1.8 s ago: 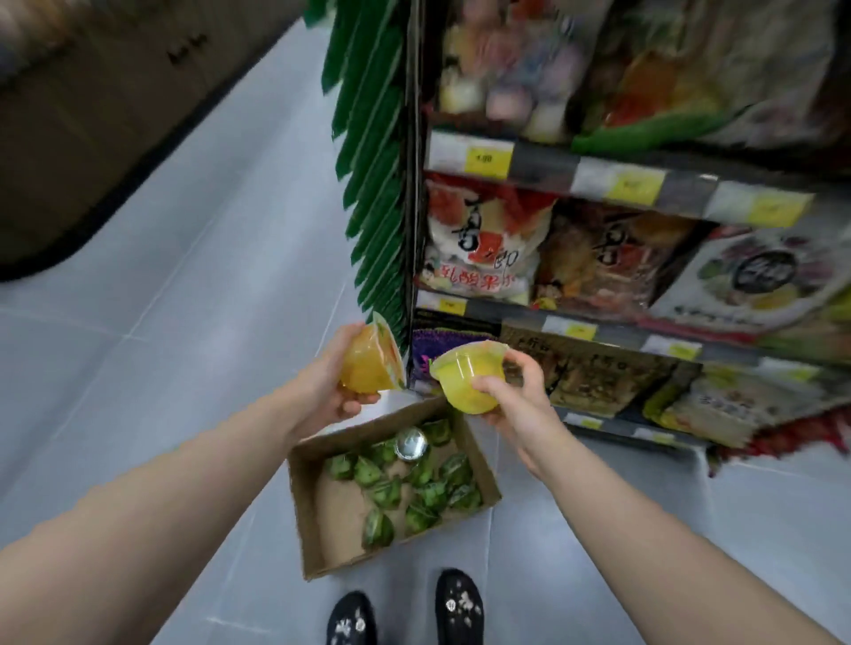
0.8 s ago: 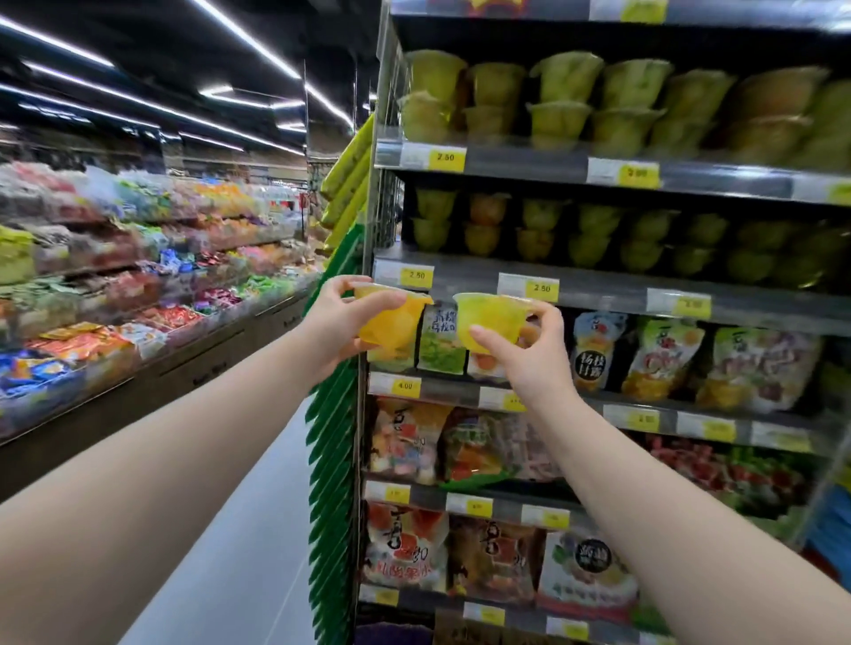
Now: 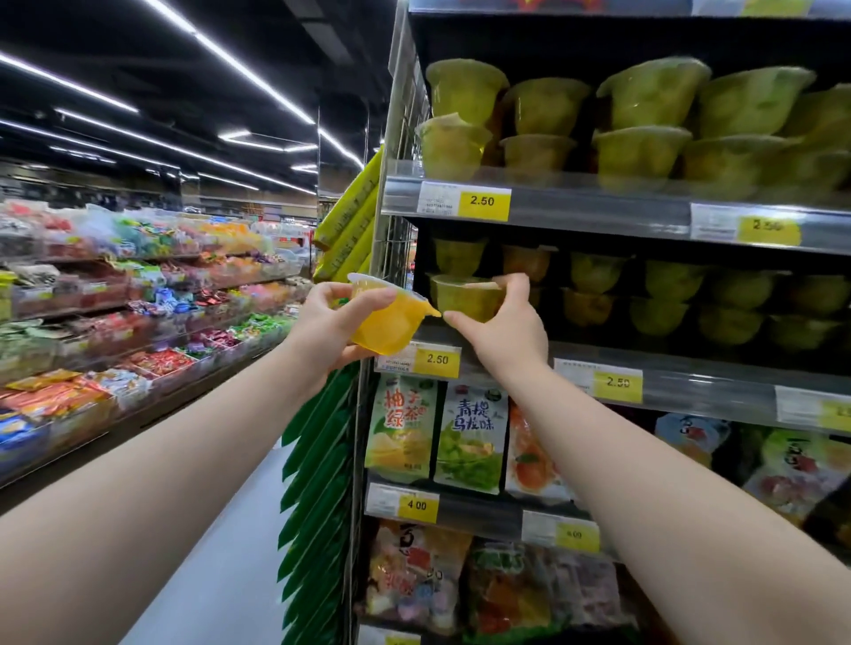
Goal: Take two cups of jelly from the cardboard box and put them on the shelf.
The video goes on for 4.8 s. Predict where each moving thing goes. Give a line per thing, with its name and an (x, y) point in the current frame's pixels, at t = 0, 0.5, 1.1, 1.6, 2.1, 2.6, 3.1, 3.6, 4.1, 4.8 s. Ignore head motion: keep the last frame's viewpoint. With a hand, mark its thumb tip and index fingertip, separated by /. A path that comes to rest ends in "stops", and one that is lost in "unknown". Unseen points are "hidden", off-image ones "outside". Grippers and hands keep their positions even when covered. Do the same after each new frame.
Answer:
orange jelly cup: (390, 317) (401, 305) (522, 294) (500, 258) (464, 261) stops
left hand: (402, 290)/(364, 288) (415, 274)/(377, 278) (474, 264)/(465, 255) (451, 309)/(451, 279) (445, 317)/(440, 276) (445, 329)/(447, 275) (425, 389)/(419, 321) outside/(334, 614) outside outside
right hand: (446, 306)/(493, 281) (447, 313)/(491, 272) (513, 309)/(539, 288) (484, 263)/(506, 261) (448, 262)/(469, 262) (465, 332)/(476, 283) (466, 387)/(478, 337) outside/(431, 625) outside outside

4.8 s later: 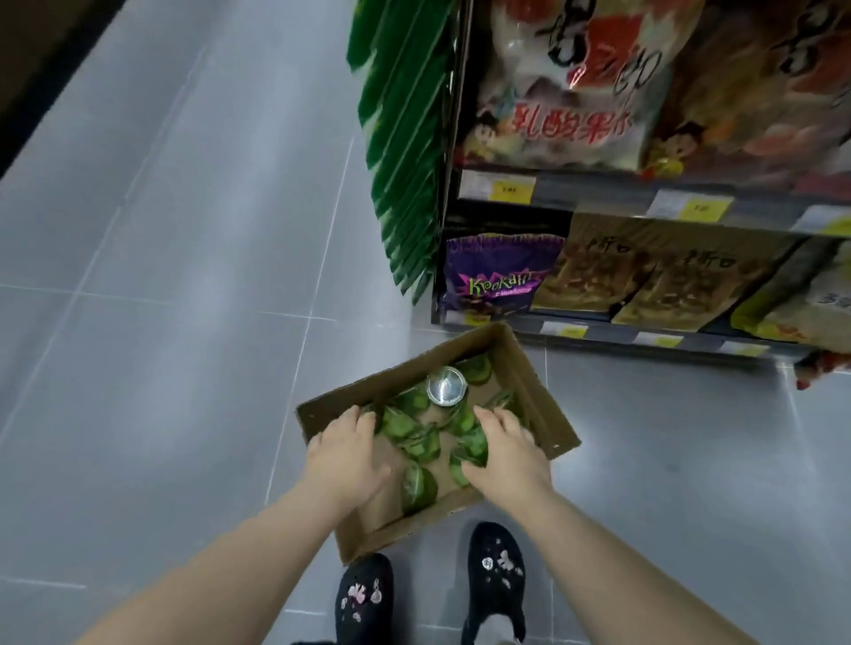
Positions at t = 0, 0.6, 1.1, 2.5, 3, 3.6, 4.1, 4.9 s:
green jelly cup: (461, 419) (461, 419) (458, 419) outside hidden hidden hidden hidden
green jelly cup: (398, 423) (398, 423) (402, 418) outside hidden hidden hidden hidden
left hand: (388, 460)/(372, 406) (407, 438)/(398, 409) (417, 423)/(380, 408) outside unknown
right hand: (461, 457)/(476, 400) (469, 419)/(469, 389) (459, 416)/(476, 399) (842, 172)/outside unknown

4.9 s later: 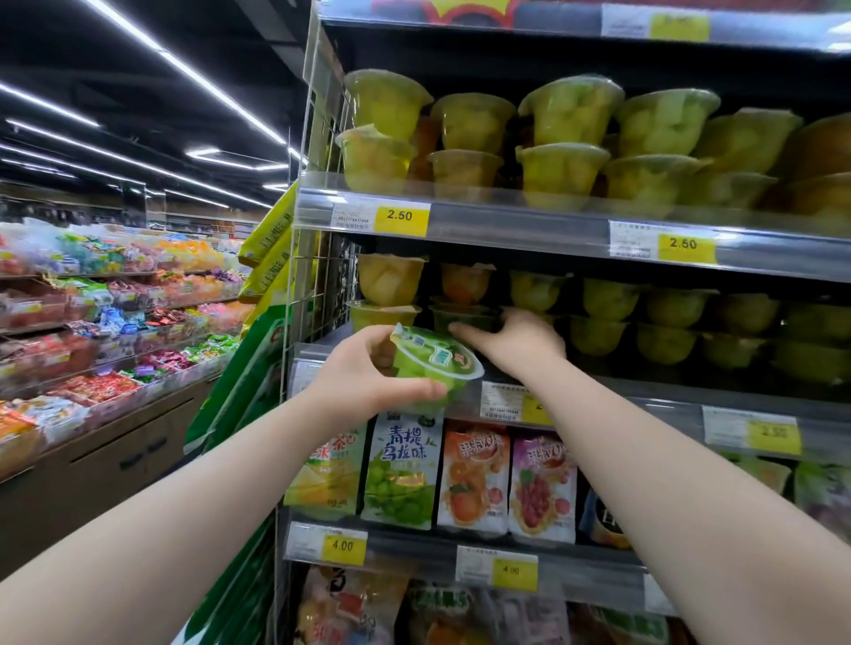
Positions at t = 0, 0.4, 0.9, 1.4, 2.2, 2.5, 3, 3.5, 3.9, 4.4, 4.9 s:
green jelly cup: (435, 362) (482, 329) (526, 296) (471, 285) stops
left hand: (447, 396)/(421, 341) (500, 323)/(469, 313) (456, 358)/(463, 311) (465, 356)/(467, 316) (461, 344)/(463, 309) (451, 411)/(452, 344) outside/(323, 580) outside outside outside outside
right hand: (449, 322)/(489, 331) (506, 343)/(499, 331) (502, 308)/(539, 294) (456, 291)/(491, 286) (479, 345)/(476, 315) (489, 383)/(502, 335) outside/(463, 584) outside outside outside outside

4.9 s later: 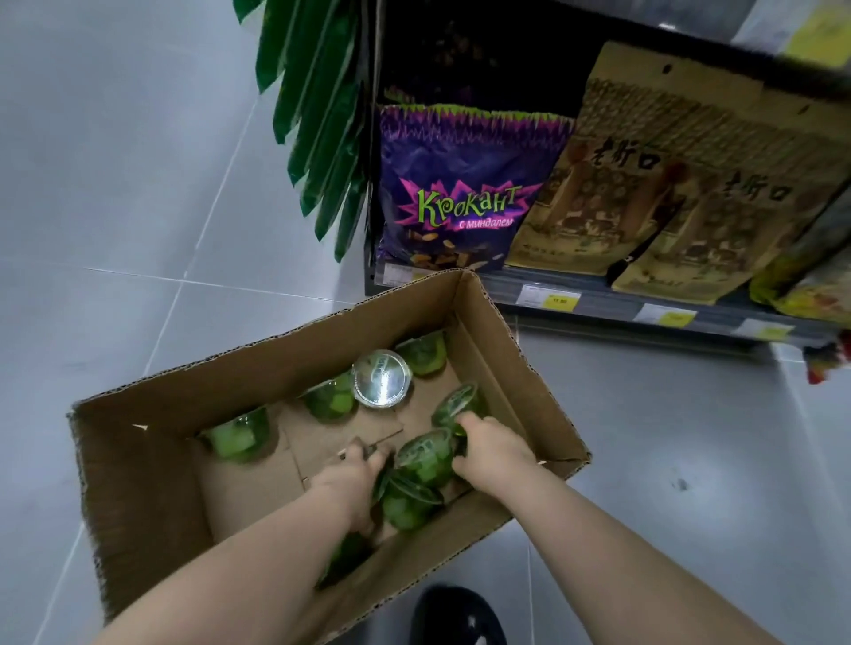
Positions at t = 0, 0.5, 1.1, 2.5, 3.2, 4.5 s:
green jelly cup: (428, 456) (414, 457) (394, 458) hidden hidden hidden
green jelly cup: (376, 465) (319, 426) (296, 443) hidden hidden hidden
left hand: (367, 521)/(387, 434) (341, 459)/(310, 397) (317, 476)/(291, 406) unknown
right hand: (453, 456)/(451, 419) (418, 458)/(420, 428) (412, 471)/(381, 441) unknown

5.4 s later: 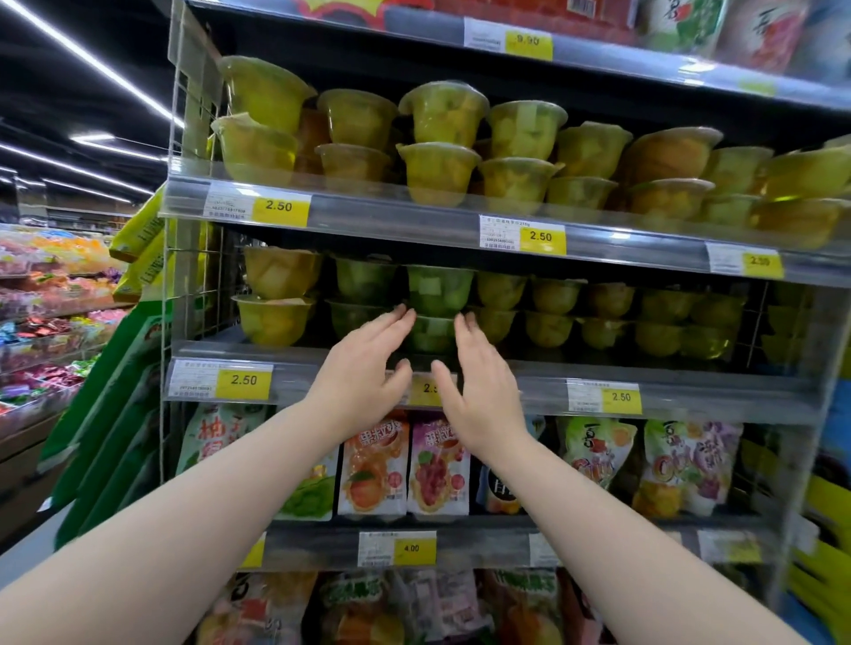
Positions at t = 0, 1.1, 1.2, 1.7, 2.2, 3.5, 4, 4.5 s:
left hand: (410, 353)/(413, 301) outside outside outside outside outside outside outside
right hand: (433, 358)/(457, 311) outside outside outside outside outside outside outside

